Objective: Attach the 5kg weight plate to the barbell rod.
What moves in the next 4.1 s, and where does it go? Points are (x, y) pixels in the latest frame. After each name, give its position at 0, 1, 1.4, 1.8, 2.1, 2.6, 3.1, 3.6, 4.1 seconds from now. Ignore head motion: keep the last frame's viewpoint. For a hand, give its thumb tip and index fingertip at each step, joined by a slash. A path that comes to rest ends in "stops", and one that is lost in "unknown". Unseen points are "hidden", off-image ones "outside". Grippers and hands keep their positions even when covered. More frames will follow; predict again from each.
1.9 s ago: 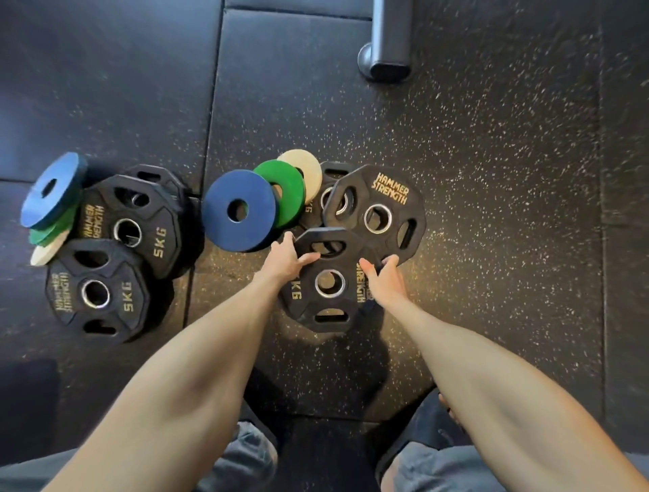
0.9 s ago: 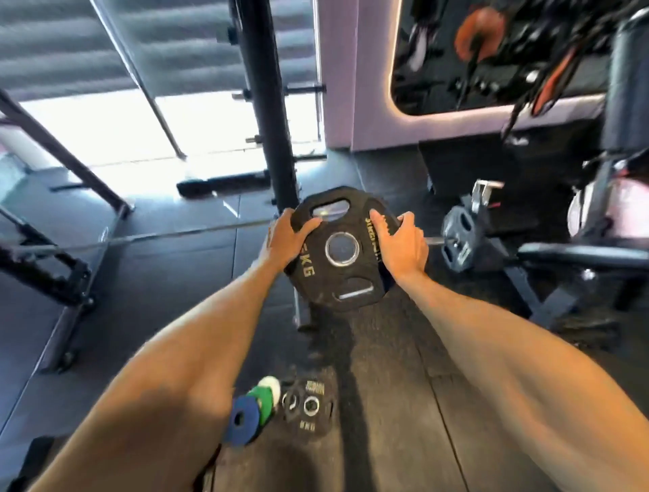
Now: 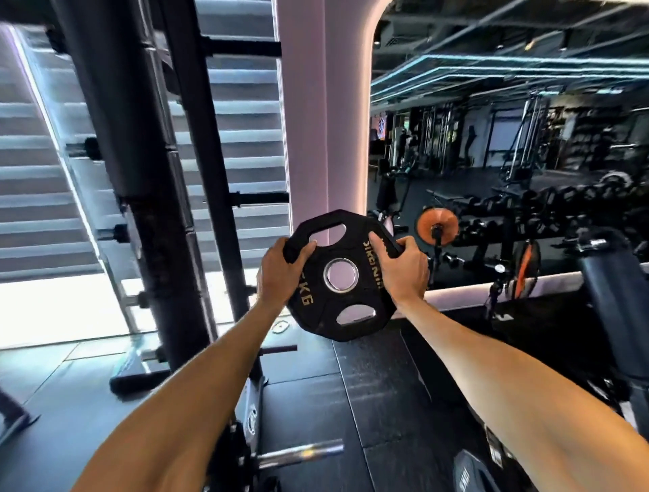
black 5kg weight plate: (341, 275) (304, 198) (296, 195) (293, 196) (292, 196) (282, 196) (261, 196) (268, 191) hidden
left hand: (314, 238)/(301, 248) (292, 181)/(278, 188) (286, 181)/(273, 187) (284, 183)/(270, 189) (291, 180)/(277, 184) (283, 180)/(268, 180) (262, 180)/(246, 180) (242, 187)/(235, 192) (245, 318)/(250, 327)
right hand: (375, 229)/(390, 248) (316, 178)/(322, 187) (303, 177)/(307, 186) (294, 179)/(296, 187) (290, 182)/(289, 189) (279, 185)/(274, 189) (257, 187)/(254, 193) (255, 181)/(255, 186) (243, 300)/(243, 307)

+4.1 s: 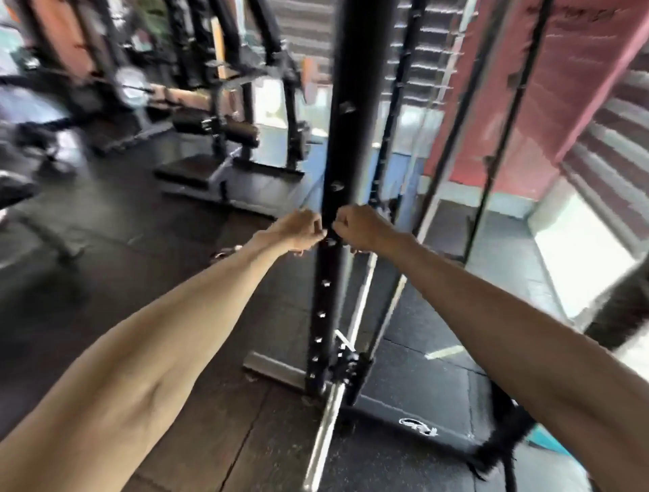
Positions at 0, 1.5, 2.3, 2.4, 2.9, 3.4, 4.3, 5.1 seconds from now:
black 5kg weight plate: hidden (194, 333) (194, 333) (194, 333) (193, 332) (162, 256) (114, 61) (183, 116)
left hand: (322, 232)/(314, 239) (130, 269)/(130, 272) (165, 334)/(163, 338) (171, 339)/(169, 344) (177, 341)/(173, 341) (143, 260)/(138, 258) (92, 48)/(85, 46) (182, 62)/(191, 64)
right hand: (337, 223)/(341, 234) (170, 262)/(171, 266) (205, 312)/(209, 312) (206, 316)/(210, 314) (206, 317)/(209, 314) (180, 247)/(186, 245) (140, 53)/(153, 57) (144, 120)/(126, 115)

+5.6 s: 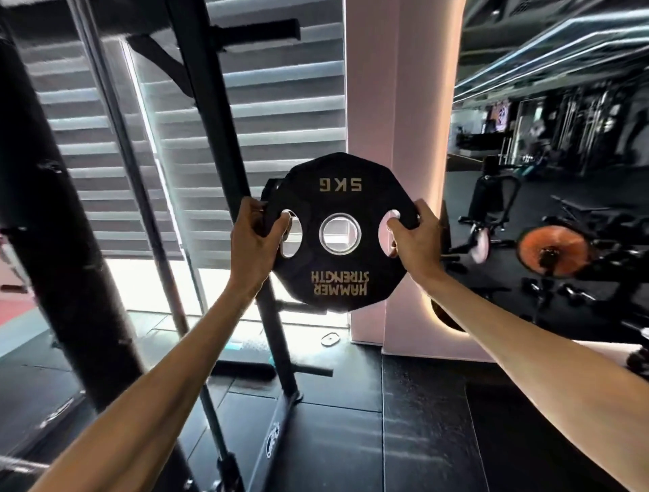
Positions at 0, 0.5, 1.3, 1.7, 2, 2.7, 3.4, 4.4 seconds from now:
black 5kg weight plate: (340, 233) (308, 208) (335, 202) (325, 210) (319, 208) (316, 210) (291, 209) (292, 207)
left hand: (288, 214)/(272, 216) (272, 191)/(262, 192) (309, 192)/(301, 194) (303, 202)/(296, 203) (298, 201)/(291, 203) (304, 205)/(298, 203) (285, 202)/(273, 203) (280, 198)/(272, 181)
right hand: (388, 218)/(397, 213) (346, 201)/(352, 203) (356, 194)/(360, 193) (341, 202)/(344, 200) (333, 200)/(336, 201) (319, 206)/(321, 204) (295, 208)/(297, 204) (295, 189)/(290, 189)

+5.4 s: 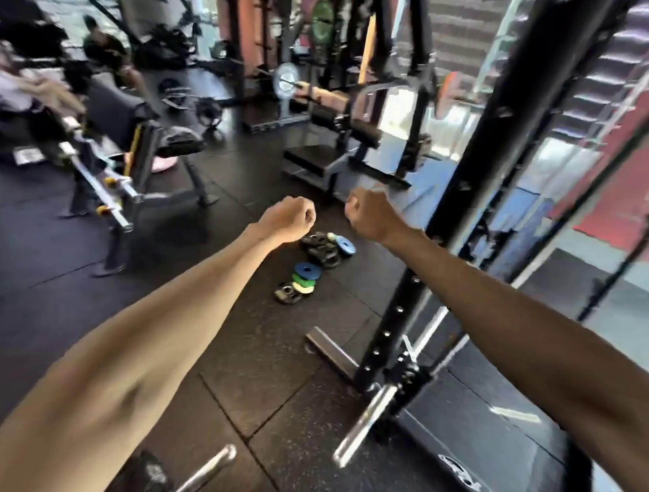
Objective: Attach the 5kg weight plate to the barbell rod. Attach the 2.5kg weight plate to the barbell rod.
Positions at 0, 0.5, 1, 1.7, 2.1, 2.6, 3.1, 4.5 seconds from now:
black 2.5kg weight plate: (288, 293) (288, 293) (288, 293) (288, 293) (288, 293) (290, 293) (290, 286) (385, 125)
left hand: (305, 218)/(309, 227) (214, 247)/(218, 257) (259, 229)/(260, 236) (272, 230)/(271, 235) (274, 259)/(274, 262) (283, 282)/(279, 281) (283, 276)/(280, 274) (384, 114)/(385, 113)
right hand: (350, 205)/(352, 213) (249, 239)/(254, 244) (284, 232)/(286, 235) (293, 239)/(292, 245) (295, 268)/(294, 272) (296, 294)/(303, 299) (299, 288)/(303, 290) (380, 126)/(389, 126)

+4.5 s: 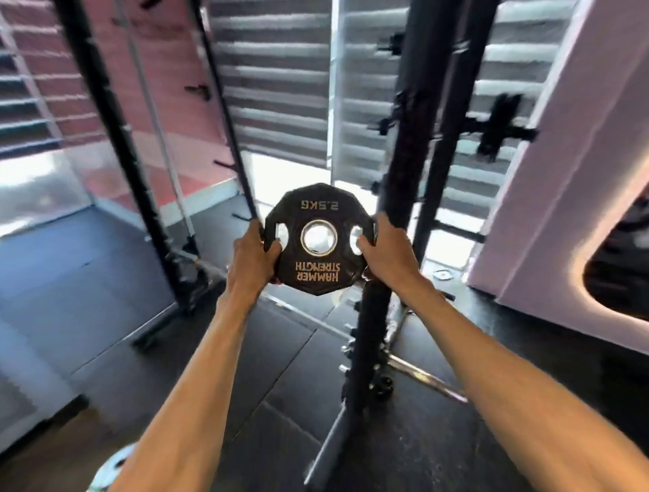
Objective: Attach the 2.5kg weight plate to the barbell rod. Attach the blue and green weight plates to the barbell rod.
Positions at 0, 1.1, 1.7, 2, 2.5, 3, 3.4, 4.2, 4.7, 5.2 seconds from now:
black 2.5kg weight plate: (318, 238) (606, 169) (586, 140) (573, 138) (535, 141) (523, 138) (515, 138) (503, 137) hidden hidden
left hand: (284, 236)/(273, 235) (571, 159)/(570, 154) (557, 132)/(552, 127) (554, 130)/(548, 127) (527, 134)/(518, 135) (523, 133)/(515, 128) (527, 135)/(518, 129) (500, 176)/(494, 179) (527, 341)/(529, 345) outside
right hand: (367, 234)/(374, 224) outside (623, 142)/(630, 135) (604, 137)/(609, 131) (559, 135)/(557, 132) (540, 134)/(536, 131) (521, 137)/(520, 132) (490, 193)/(488, 195) (506, 312)/(504, 317) (511, 445)/(505, 449)

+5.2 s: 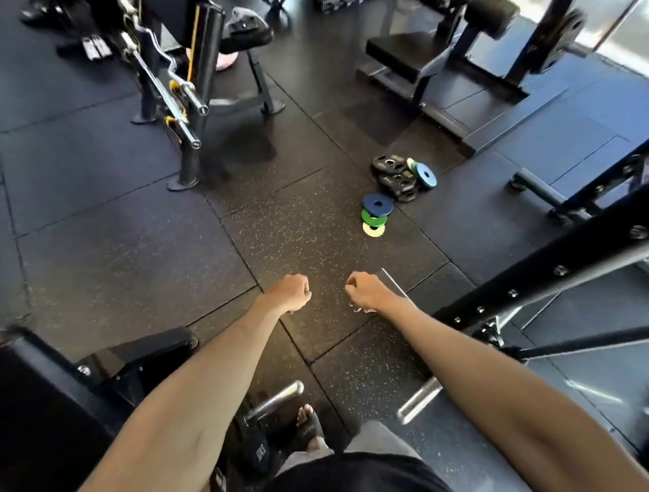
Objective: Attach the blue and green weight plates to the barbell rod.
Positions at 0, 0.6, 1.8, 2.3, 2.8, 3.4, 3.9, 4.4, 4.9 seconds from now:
blue weight plate: (378, 205) (378, 205) (378, 205) (379, 203) (379, 203) (377, 196) (413, 179) (405, 180) (407, 273)
green weight plate: (374, 218) (374, 218) (374, 218) (374, 218) (376, 216) (379, 198) (402, 181) (386, 182) (370, 282)
left hand: (307, 289)/(304, 295) (345, 183)/(344, 188) (374, 172)/(372, 174) (374, 209)/(380, 203) (376, 211)/(386, 202) (381, 194)/(386, 192) (411, 168)/(417, 174) (411, 181)/(417, 189) (413, 279)/(423, 295)
right hand: (349, 285)/(348, 289) (368, 190)/(366, 196) (386, 176)/(385, 181) (377, 220)/(381, 226) (376, 215)/(376, 219) (382, 198)/(383, 203) (407, 180)/(409, 188) (389, 184)/(391, 196) (375, 284)/(371, 297)

